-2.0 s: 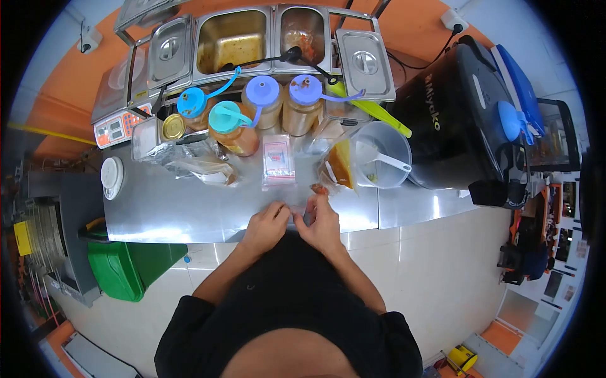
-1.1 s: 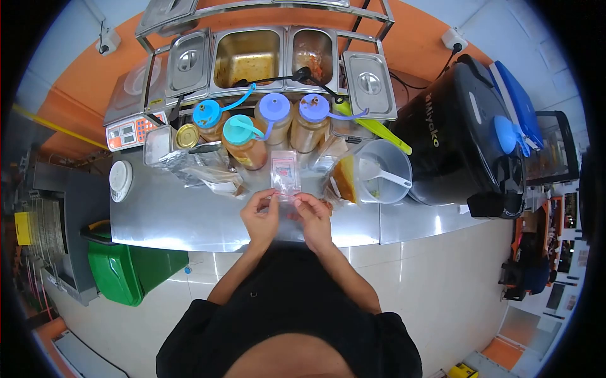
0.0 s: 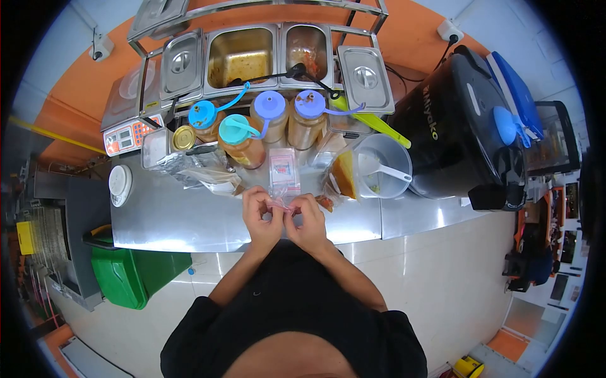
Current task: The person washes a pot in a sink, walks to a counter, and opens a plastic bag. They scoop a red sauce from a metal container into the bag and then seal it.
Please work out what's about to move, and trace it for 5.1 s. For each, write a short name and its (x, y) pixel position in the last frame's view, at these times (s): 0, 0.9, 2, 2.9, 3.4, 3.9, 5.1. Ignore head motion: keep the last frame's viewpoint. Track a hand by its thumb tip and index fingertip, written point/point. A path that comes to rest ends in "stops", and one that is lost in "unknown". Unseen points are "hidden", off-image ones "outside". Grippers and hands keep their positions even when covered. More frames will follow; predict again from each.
small clear zip bag: (283, 200) (285, 192) (286, 210) (272, 171) (263, 165) (259, 168) (277, 43)
black long-handled spoon: (315, 81) (315, 81) (303, 64) (311, 79) (324, 73) (327, 69) (358, 41)
left hand: (280, 201)/(272, 198) (280, 193)/(275, 190) (284, 223)/(289, 191) (274, 186)/(278, 156) (266, 182)/(268, 150) (263, 182)/(264, 152) (284, 54)/(278, 28)
right hand: (289, 208)/(293, 202) (295, 184)/(305, 185) (323, 80)/(318, 70) (330, 73)/(329, 67) (348, 60)/(342, 62) (346, 61)/(339, 59) (396, 37)/(383, 37)

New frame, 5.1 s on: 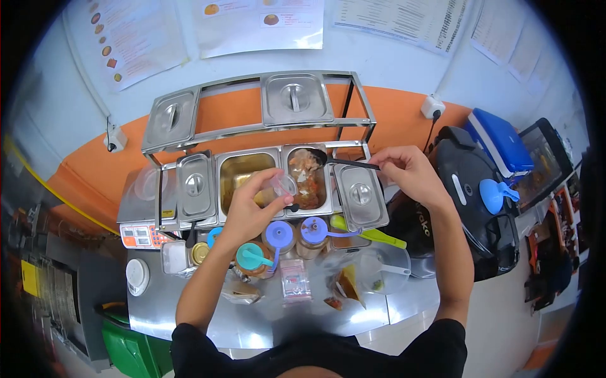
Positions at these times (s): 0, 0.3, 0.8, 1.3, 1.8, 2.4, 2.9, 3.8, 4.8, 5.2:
small clear zip bag: (281, 188) (283, 196) (288, 200) (287, 195) (283, 197) (262, 210) (302, 309) (303, 332) (305, 326) (307, 325)
black long-handled spoon: (350, 163) (341, 183) (327, 185) (342, 186) (359, 176) (310, 192) (325, 203) stops
left hand: (288, 199)/(281, 171) (295, 205)/(284, 177) (301, 207)/(285, 178) (296, 200)/(280, 175) (289, 192)/(282, 179) (266, 214)/(256, 193) (306, 315)/(295, 299) (298, 332)/(298, 329) (297, 321)/(294, 314) (301, 316)/(302, 313)
right hand: (384, 165)/(372, 166) (373, 182)/(364, 178) (327, 201)/(324, 183) (351, 203)/(351, 197) (379, 179)/(385, 170) (311, 191)/(314, 182) (316, 312)/(307, 298) (307, 329)/(308, 326) stops

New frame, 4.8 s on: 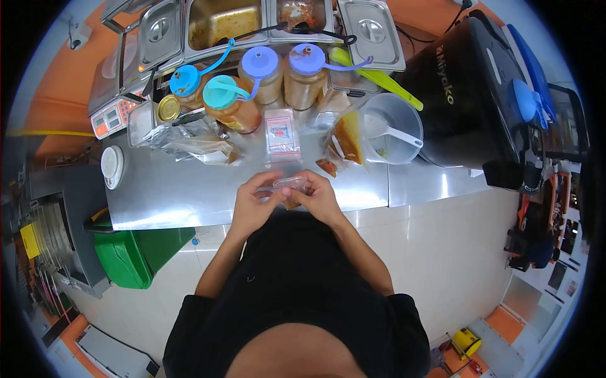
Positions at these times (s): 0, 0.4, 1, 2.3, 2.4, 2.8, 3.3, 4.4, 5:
small clear zip bag: (291, 190) (292, 189) (293, 180) (304, 189) (305, 189) (314, 180) (327, 169) stops
left hand: (280, 182)/(277, 173) (286, 176)/(288, 172) (286, 184)/(287, 177) (314, 193)/(312, 189) (315, 193)/(313, 190) (307, 181)/(302, 172) (279, 162)/(280, 158) (291, 193)/(290, 190) (285, 186)/(285, 180)
right hand: (288, 191)/(289, 183) (289, 193)/(291, 189) (309, 175)/(308, 169) (321, 194)/(324, 194) (325, 196)/(329, 197) (328, 180)/(330, 180) (346, 176)/(356, 167) (297, 187)/(297, 183) (293, 183)/(296, 183)

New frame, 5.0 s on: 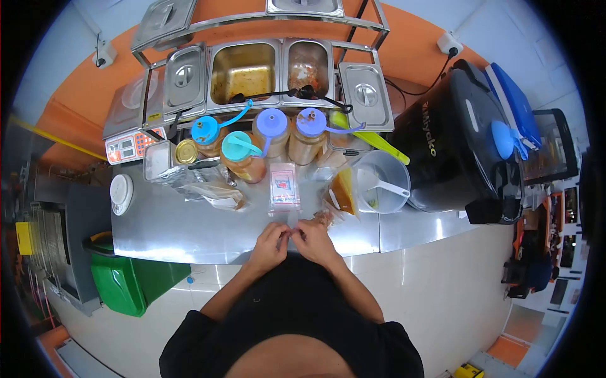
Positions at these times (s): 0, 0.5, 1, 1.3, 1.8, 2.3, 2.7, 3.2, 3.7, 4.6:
small clear zip bag: (292, 225) (290, 221) (292, 216) (292, 208) (290, 215) (295, 218) (291, 216) (289, 206) (290, 209) (292, 228)
left hand: (286, 232)/(288, 227) (289, 233)/(285, 230) (289, 212)/(283, 209) (287, 210)/(282, 205) (279, 215)/(279, 208) (282, 222)/(287, 226) (292, 230)/(288, 226) (285, 211)/(281, 208) (282, 209)/(274, 197) (295, 244)/(297, 209)
right hand: (294, 230)/(297, 230) (298, 233)/(301, 236) (298, 217)/(302, 211) (300, 215)/(302, 211) (297, 212)/(292, 211) (302, 227)/(301, 223) (301, 217)/(304, 213) (295, 210)/(302, 206) (299, 202)/(309, 201) (338, 161)/(353, 148)

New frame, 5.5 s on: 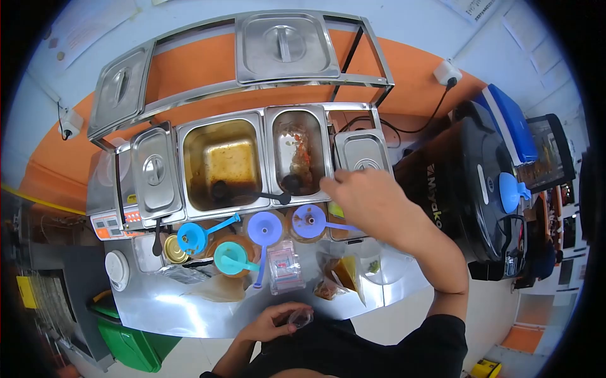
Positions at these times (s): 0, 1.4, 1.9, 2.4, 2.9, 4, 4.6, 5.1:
small clear zip bag: (300, 318) (289, 322) (196, 298) (250, 164) (279, 158) (298, 144) (277, 150) (245, 296)
black long-handled spoon: (312, 185) (313, 184) (331, 167) (343, 159) (349, 150) (341, 114) (397, 105) (320, 190)
left hand: (298, 329)/(308, 307) (288, 336)/(294, 303) (226, 338)/(191, 261) (269, 180)/(260, 143) (298, 176)/(285, 140) (322, 159)/(307, 115) (303, 153)/(287, 119) (270, 307)/(245, 270)
right hand: (342, 194)/(334, 183) (334, 180)/(326, 176) (364, 170)/(355, 170) (377, 165)/(369, 164) (389, 153)/(380, 152) (366, 122)/(361, 100) (470, 108)/(464, 97) (371, 270)/(389, 251)

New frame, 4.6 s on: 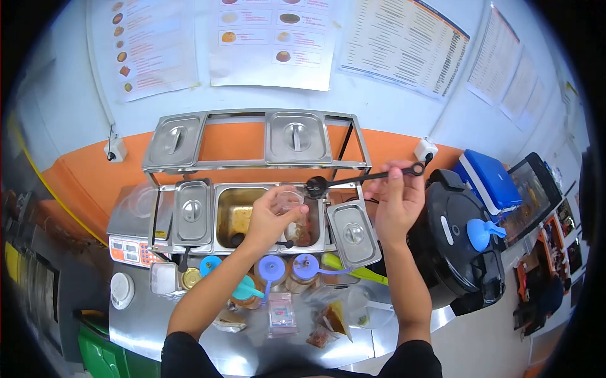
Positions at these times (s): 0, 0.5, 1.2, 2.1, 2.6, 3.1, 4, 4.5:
small clear zip bag: (288, 206) (257, 289) (287, 360) (291, 360) (296, 357) (295, 352) (301, 349) (302, 354)
black long-handled spoon: (363, 178) (316, 244) stops
left hand: (304, 208)/(296, 188) (273, 300)/(261, 270) (290, 365)/(287, 349) (287, 359)/(285, 357) (289, 357)/(288, 354) (292, 358)/(292, 356) (289, 348)/(290, 344) (301, 347)/(300, 342)
right hand: (392, 169)/(389, 164) (346, 281)/(356, 264) (299, 363)/(300, 355) (295, 358)/(297, 356) (304, 360)/(307, 355) (301, 358)/(302, 352) (307, 351)/(307, 349) (309, 350)/(307, 348)

